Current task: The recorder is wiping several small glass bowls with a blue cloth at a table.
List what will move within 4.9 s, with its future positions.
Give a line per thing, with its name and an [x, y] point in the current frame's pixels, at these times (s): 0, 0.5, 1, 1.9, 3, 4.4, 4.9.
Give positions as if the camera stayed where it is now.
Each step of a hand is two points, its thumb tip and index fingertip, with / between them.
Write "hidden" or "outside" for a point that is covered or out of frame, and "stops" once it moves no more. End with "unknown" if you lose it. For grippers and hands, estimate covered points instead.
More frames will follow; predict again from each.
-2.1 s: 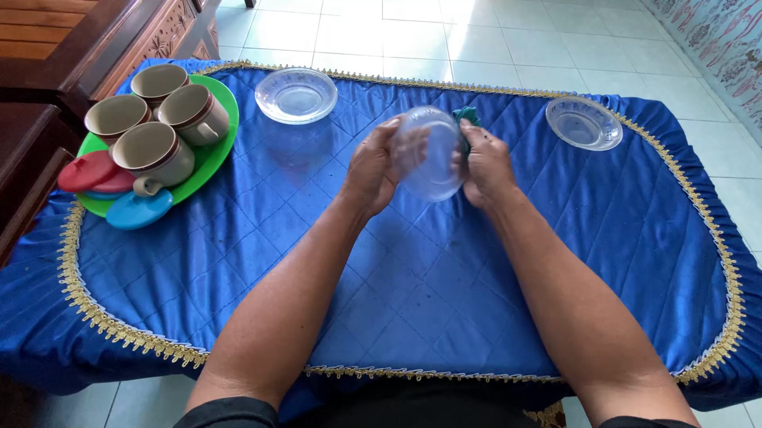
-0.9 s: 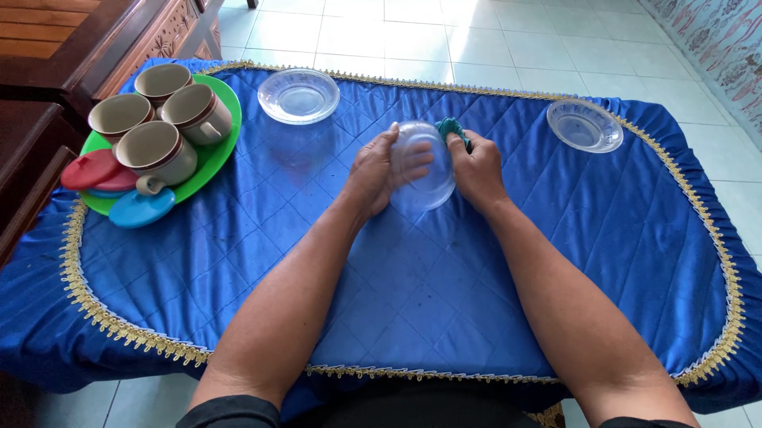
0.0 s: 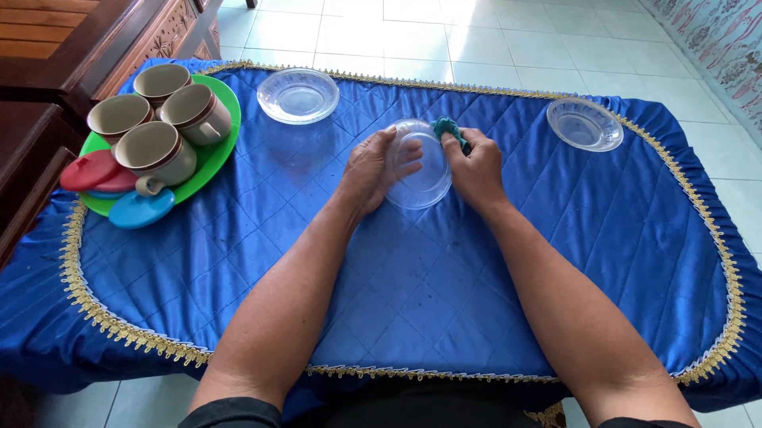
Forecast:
small clear glass bowl: [417, 164] [415, 158] [426, 177] [421, 168] stops
teal blue cloth: [449, 131] [452, 129] [450, 130] [452, 130] [433, 147] [433, 148] [422, 154]
left hand: [389, 129]/[407, 131] [383, 129]/[398, 127] [404, 137]/[414, 146] [392, 134]/[408, 136] [398, 137]/[402, 136] stops
right hand: [446, 134]/[449, 133] [449, 132]/[440, 137] [446, 134]/[444, 129] [450, 131]/[452, 121] [433, 153]/[434, 136] [434, 154]/[434, 138] [417, 163]/[424, 145]

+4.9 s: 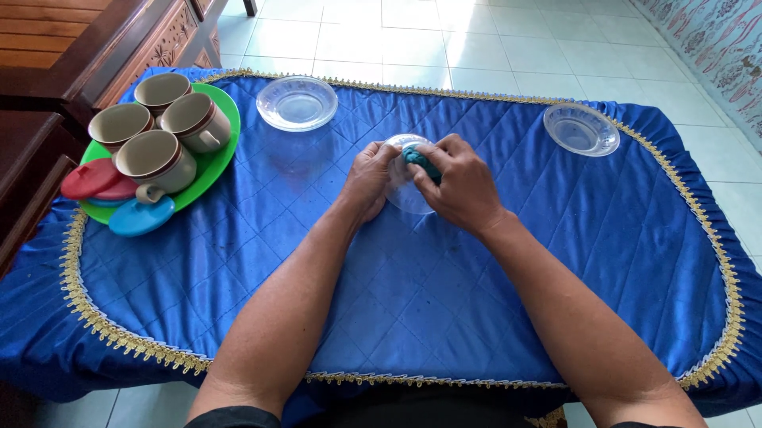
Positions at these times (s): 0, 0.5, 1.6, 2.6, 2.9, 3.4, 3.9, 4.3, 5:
teal blue cloth: [419, 160] [436, 152] [414, 157] [447, 146] [444, 146] [419, 156] [447, 144] [432, 147] [402, 175]
right hand: [414, 169]/[420, 151] [433, 154]/[436, 142] [426, 168]/[419, 147] [442, 152]/[454, 146] [437, 152]/[449, 145] [416, 167]/[416, 146] [446, 146]/[450, 137] [431, 150]/[432, 135] [406, 181]/[397, 162]

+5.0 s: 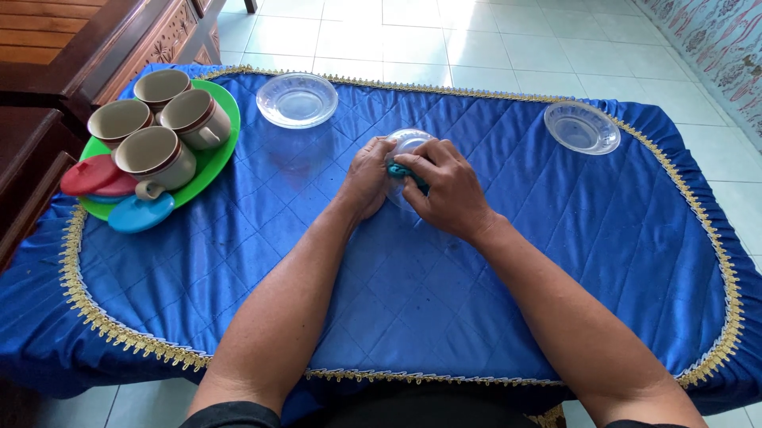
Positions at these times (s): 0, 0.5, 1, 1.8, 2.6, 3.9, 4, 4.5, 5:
small clear glass bowl: [414, 171] [415, 171] [415, 170] [394, 146] [390, 142] [416, 169] [416, 170] [417, 176] [419, 170]
teal blue cloth: [402, 172] [419, 146] [434, 145] [421, 151] [428, 149] [444, 136] [443, 136] [428, 143] [437, 137]
left hand: [391, 140]/[402, 141] [392, 138]/[407, 140] [396, 138]/[404, 138] [366, 123]/[373, 122] [360, 118]/[369, 119] [399, 136]/[408, 141] [399, 136]/[410, 141] [402, 140]/[418, 142] [402, 134]/[415, 135]
right hand: [406, 179]/[397, 160] [432, 157]/[414, 137] [443, 151]/[434, 132] [424, 160]/[421, 138] [429, 155]/[428, 135] [446, 139]/[441, 119] [443, 140]/[439, 120] [428, 148]/[425, 126] [438, 141]/[436, 121]

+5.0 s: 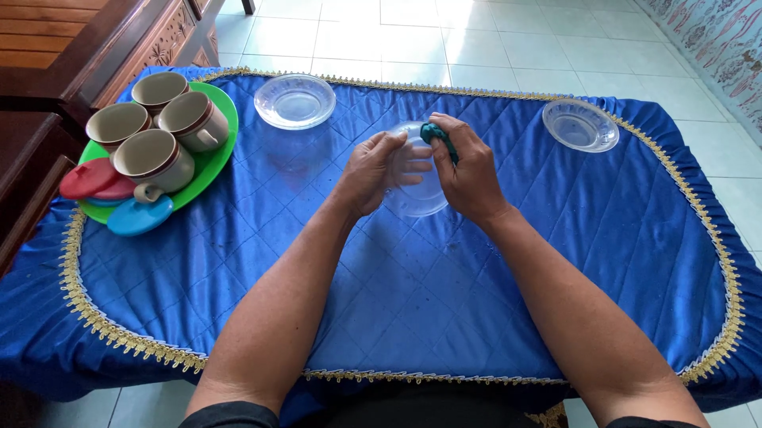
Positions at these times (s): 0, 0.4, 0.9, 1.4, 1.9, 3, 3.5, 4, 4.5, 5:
small clear glass bowl: [417, 169] [403, 149] [390, 141] [397, 144] [415, 163] [403, 137] [424, 171] [421, 175] [415, 154] [421, 162]
teal blue cloth: [435, 136] [441, 132] [434, 136] [442, 132] [448, 130] [451, 130] [453, 129] [431, 142] [454, 125] [457, 126]
left hand: [400, 133]/[413, 134] [371, 119]/[385, 120] [356, 114]/[368, 116] [367, 118]/[380, 116] [389, 127]/[411, 128] [363, 113]/[386, 111] [396, 124]/[421, 135] [402, 131]/[425, 140] [380, 119]/[406, 119] [389, 125]/[412, 130]
right hand: [435, 139]/[433, 119] [437, 137]/[436, 119] [429, 140]/[427, 122] [436, 136]/[433, 119] [444, 132]/[441, 118] [450, 130]/[440, 123] [451, 132]/[445, 122] [425, 146]/[423, 128] [448, 126]/[439, 122] [454, 129]/[448, 123]

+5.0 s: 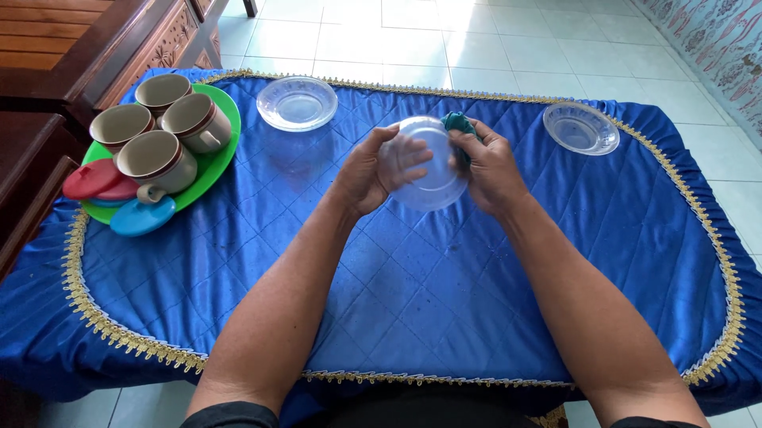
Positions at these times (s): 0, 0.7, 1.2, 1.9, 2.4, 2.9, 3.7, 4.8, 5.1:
small clear glass bowl: [423, 163] [422, 175] [398, 138] [394, 136] [391, 135] [421, 158] [404, 149] [416, 145] [440, 137]
teal blue cloth: [458, 127] [439, 135] [442, 130] [436, 133] [430, 136] [462, 122] [404, 153] [473, 123] [475, 150]
left hand: [391, 126]/[414, 131] [409, 139]/[426, 144] [352, 109]/[383, 109] [350, 112]/[383, 109] [344, 110]/[377, 110] [392, 122]/[419, 128] [370, 115]/[403, 120] [395, 121]/[412, 121] [441, 157]/[442, 140]
right hand: [456, 130]/[450, 125] [432, 141]/[428, 126] [436, 138]/[430, 121] [431, 141]/[432, 118] [428, 142]/[430, 117] [465, 125]/[451, 123] [405, 168]/[400, 140] [472, 122]/[463, 118] [482, 113]/[464, 137]

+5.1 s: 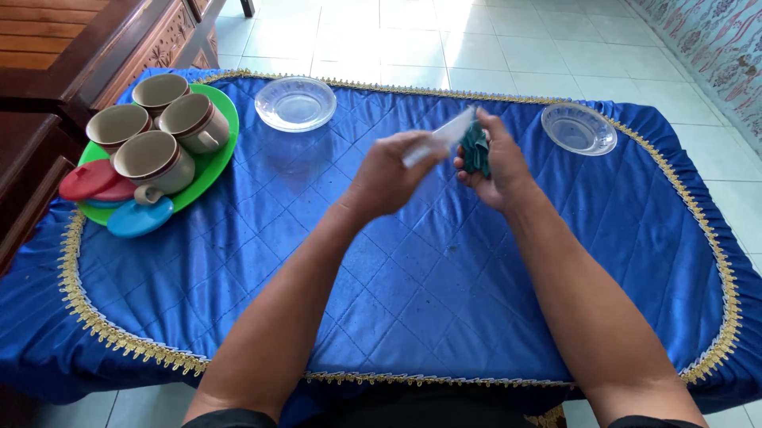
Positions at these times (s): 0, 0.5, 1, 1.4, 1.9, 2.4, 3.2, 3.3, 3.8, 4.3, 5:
small clear glass bowl: [439, 137] [435, 152] [421, 166] [417, 173] [419, 176] [419, 178] [421, 175] [422, 175] [419, 159] [424, 179] [424, 180]
teal blue cloth: [475, 150] [473, 145] [471, 155] [424, 156] [408, 162] [408, 155] [407, 152] [419, 146] [408, 177] [416, 154] [428, 149]
left hand: [441, 156]/[442, 140] [422, 143]/[392, 111] [390, 137]/[402, 141] [395, 140]/[405, 148] [393, 135]/[411, 148] [392, 137]/[411, 150] [395, 137]/[412, 153] [393, 137]/[410, 146] [382, 129]/[398, 131] [403, 139]/[420, 152] [399, 138]/[419, 146]
right hand: [481, 112]/[464, 136] [470, 141]/[459, 139] [479, 133]/[466, 141] [427, 164]/[425, 140] [416, 169]/[412, 153] [415, 165]/[412, 147] [420, 161]/[413, 145] [430, 155]/[424, 139] [416, 190]/[411, 171] [424, 166]/[422, 150] [437, 159]/[436, 142]

